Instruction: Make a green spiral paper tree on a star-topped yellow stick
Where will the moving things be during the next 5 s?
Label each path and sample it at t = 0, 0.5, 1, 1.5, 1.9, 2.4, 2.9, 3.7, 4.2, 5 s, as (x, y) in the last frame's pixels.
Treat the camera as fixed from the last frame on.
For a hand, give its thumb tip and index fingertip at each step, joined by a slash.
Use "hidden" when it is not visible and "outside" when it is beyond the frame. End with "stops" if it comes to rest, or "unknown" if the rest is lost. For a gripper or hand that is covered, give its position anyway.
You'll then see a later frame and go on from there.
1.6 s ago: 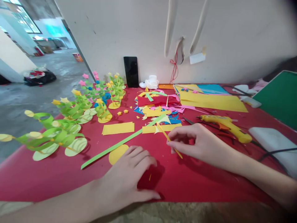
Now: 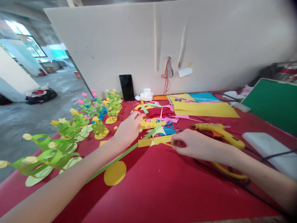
thin yellow stick: (170, 145) (170, 139) (171, 136) (197, 116) (186, 131) (170, 141) (178, 127) (163, 153) (166, 162) (146, 162)
long green paper strip: (126, 152) (145, 137) (143, 139) (138, 145) (125, 144) (124, 138) (133, 177) stops
long yellow paper piece: (155, 141) (155, 141) (157, 144) (187, 125) (176, 142) (165, 153) (173, 135) (158, 172) stops
yellow paper rectangle stack: (104, 144) (104, 144) (104, 144) (104, 144) (104, 144) (104, 144) (104, 144) (120, 145) (116, 147) (110, 154)
left hand: (143, 123)/(146, 119) (140, 143)/(138, 142) (140, 142)/(138, 143) (138, 145)/(134, 146) (135, 137)/(132, 140) (132, 132)/(131, 134) (137, 175)/(141, 179) (124, 146)/(125, 141) (120, 142)/(122, 138) (141, 164)/(145, 159)
right hand: (178, 147)/(182, 153) (166, 139)/(170, 142) (166, 142)/(171, 141) (191, 120)/(194, 123) (176, 141)/(180, 143) (163, 151)/(167, 152) (171, 132)/(175, 135) (161, 159)/(175, 160) (164, 167)/(167, 172) (151, 166)/(152, 174)

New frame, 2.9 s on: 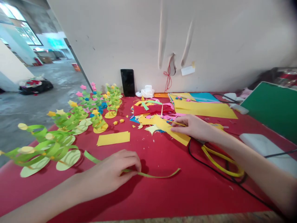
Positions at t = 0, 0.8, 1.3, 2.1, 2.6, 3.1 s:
thin yellow stick: (179, 124) (163, 149) (165, 158) (146, 157) (149, 156) (149, 170)
long yellow paper piece: (174, 132) (158, 167) stops
yellow paper rectangle stack: (114, 139) (120, 139) (116, 142) (108, 148) stops
left hand: (136, 169)/(140, 174) (123, 141)/(125, 136) (119, 137)/(121, 133) (141, 158)/(145, 155) (143, 152)/(146, 152) (143, 152)/(142, 159)
right hand: (172, 128)/(175, 132) (161, 155)/(175, 156) (164, 163)/(167, 168) (151, 161)/(152, 169) (150, 166)/(149, 167) (148, 171)/(149, 177)

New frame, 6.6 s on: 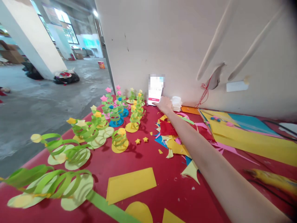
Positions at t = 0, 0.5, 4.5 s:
right hand: (157, 102)/(159, 100) (164, 103)/(166, 101) (219, 191)/(220, 207)

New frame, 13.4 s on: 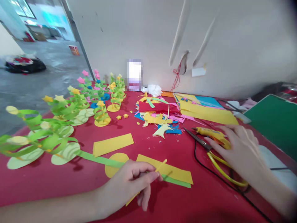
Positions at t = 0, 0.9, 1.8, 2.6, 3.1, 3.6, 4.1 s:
thin yellow stick: (148, 182) (155, 173) (157, 170) (159, 177) stops
small yellow paper star: (126, 116) (125, 115) (169, 162) (172, 161) (172, 162) (174, 155) (169, 163)
left hand: (159, 170)/(158, 185) (161, 170)/(161, 184) (158, 171)/(161, 186) (158, 178)/(160, 194) (158, 178)/(159, 198) (159, 178)/(162, 192) (162, 178)/(158, 203)
right hand: (210, 137)/(216, 129) (120, 113)/(121, 110) (172, 164)/(167, 161) (176, 162)/(171, 161) (177, 163)/(171, 162) (181, 157)/(175, 154) (182, 168)/(174, 161)

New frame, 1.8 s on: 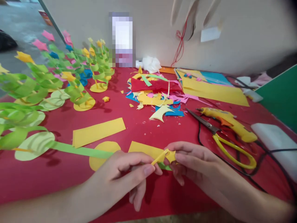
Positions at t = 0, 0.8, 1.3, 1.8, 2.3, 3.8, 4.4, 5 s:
thin yellow stick: (154, 162) (156, 170) (157, 171) (157, 170) (158, 171) (159, 170) (158, 169) (155, 170)
small yellow paper star: (171, 156) (175, 157) (174, 157) (177, 147) (171, 160) (168, 160) (167, 160) (176, 164)
left hand: (154, 166)/(158, 181) (155, 174)/(158, 190) (155, 174)/(157, 195) (157, 173)/(159, 187) (160, 174)/(155, 203) (160, 176)/(161, 196) (156, 172)/(160, 192) (157, 177)/(158, 186)
right hand: (174, 155)/(167, 152) (180, 154)/(173, 153) (181, 154)/(172, 154) (185, 146)/(179, 143) (187, 162)/(177, 155) (182, 159)/(174, 156) (183, 159)/(172, 157) (189, 174)/(185, 160)

